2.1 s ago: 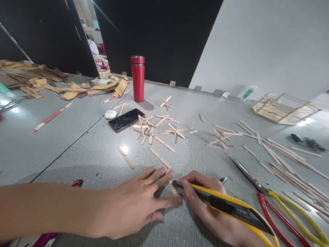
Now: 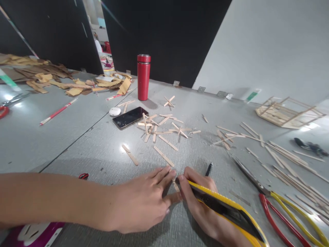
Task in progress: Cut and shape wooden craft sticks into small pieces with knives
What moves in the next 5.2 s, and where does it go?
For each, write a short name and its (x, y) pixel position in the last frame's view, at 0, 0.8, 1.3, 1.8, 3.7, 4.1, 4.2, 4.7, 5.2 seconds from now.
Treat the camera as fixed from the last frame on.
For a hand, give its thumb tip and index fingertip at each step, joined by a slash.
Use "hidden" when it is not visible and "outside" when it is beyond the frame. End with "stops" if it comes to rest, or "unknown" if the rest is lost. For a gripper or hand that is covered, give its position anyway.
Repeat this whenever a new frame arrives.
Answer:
large yellow utility knife: hidden (228, 205) (224, 204) (221, 207) (224, 205) (229, 200) (235, 205) (230, 205) (220, 210)
notched wooden craft stick: (176, 186) (176, 185) (176, 186) (176, 186) (175, 186) (176, 187) (176, 187) (169, 184) (168, 184)
black pen: (208, 171) (208, 171) (208, 171) (208, 171) (208, 171) (208, 171) (208, 171) (228, 179) (228, 183)
left hand: (165, 212)/(175, 199) (158, 208)/(183, 188) (162, 206)/(183, 187) (155, 213)/(179, 192) (159, 210)/(180, 189) (160, 210)/(182, 189) (162, 210)/(182, 190) (156, 187)/(158, 192) (156, 182)/(159, 189)

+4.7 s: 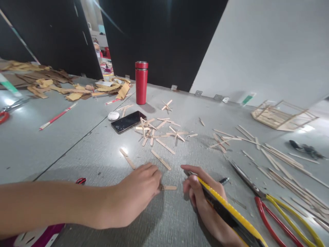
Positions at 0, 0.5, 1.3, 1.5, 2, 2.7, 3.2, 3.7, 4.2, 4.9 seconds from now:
large yellow utility knife: (224, 207) (214, 213) (216, 222) (213, 220) (209, 224) (207, 228) (207, 230) (230, 229) (225, 229) (221, 235)
notched wooden craft stick: (166, 188) (164, 187) (176, 185) (178, 186) (179, 192) (176, 191) (176, 190) (185, 196) (185, 197) (190, 206)
left hand: (153, 191)/(154, 196) (152, 186)/(156, 193) (175, 191)/(170, 199) (176, 189)/(168, 204) (169, 198)/(157, 206) (165, 196)/(161, 204) (168, 201)/(162, 203) (195, 202)/(184, 219) (196, 201)/(184, 220) (200, 212)/(192, 231)
right hand: (189, 174)/(182, 171) (185, 179)/(176, 175) (187, 184)/(185, 202) (185, 185)/(182, 201) (183, 188)/(181, 204) (181, 192)/(180, 208) (180, 191)/(181, 209) (191, 186)/(185, 199) (187, 191)/(187, 207) (190, 201)/(189, 212)

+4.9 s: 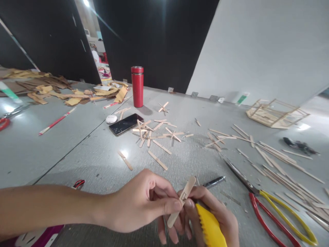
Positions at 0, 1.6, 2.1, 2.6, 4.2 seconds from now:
large yellow utility knife: (210, 226) hidden hidden (217, 197) (218, 201)
notched wooden craft stick: (182, 200) (171, 183) (173, 187) stops
left hand: (189, 205)/(183, 223) (164, 216)/(183, 200) (164, 210)/(182, 197) (168, 221)/(186, 199) (166, 209)/(181, 192)

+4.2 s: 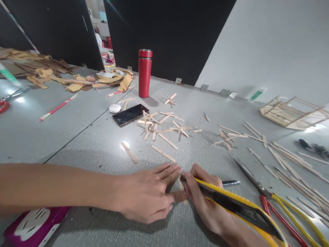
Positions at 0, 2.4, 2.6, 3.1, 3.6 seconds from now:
left hand: (173, 208)/(190, 191) (172, 208)/(181, 192) (173, 209)/(189, 191) (173, 208)/(184, 192) (173, 208)/(192, 194)

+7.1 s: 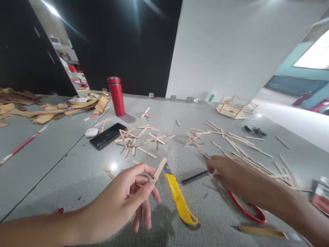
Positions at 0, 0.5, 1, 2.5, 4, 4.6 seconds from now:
large yellow utility knife: (178, 198) (178, 198) hidden (178, 157) stops
notched wooden craft stick: (157, 175) (160, 176) (159, 177) (160, 188) (166, 195) (168, 195)
black pen: (196, 177) (196, 177) hidden (198, 170) stops
slim yellow and black craft knife: (261, 232) hidden hidden (203, 192) (193, 198) (192, 194)
left hand: (158, 181)/(156, 186) (162, 184)/(161, 190) (161, 182)/(162, 186) (147, 187)/(154, 193) (165, 230)/(172, 197) (168, 232)/(173, 197)

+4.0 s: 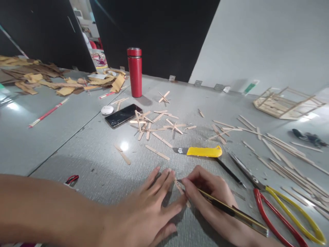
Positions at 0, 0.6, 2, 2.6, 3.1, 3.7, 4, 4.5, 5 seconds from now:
slim yellow and black craft knife: (227, 209) (223, 202) (221, 210) (220, 218) (219, 223) (223, 201) (214, 180) (222, 188) (216, 192)
left hand: (177, 226)/(187, 194) (179, 229)/(189, 194) (173, 221)/(188, 195) (172, 222)/(186, 195) (171, 221)/(186, 194) (172, 222)/(189, 195) (171, 223)/(189, 197) (170, 219)/(188, 196) (171, 219)/(188, 194)
right hand: (183, 179)/(190, 192) (182, 175)/(194, 195) (181, 175)/(190, 196) (181, 183)/(192, 200) (182, 186)/(191, 203) (183, 173)/(193, 194) (179, 165)/(193, 187) (183, 166)/(191, 188) (179, 169)/(189, 190)

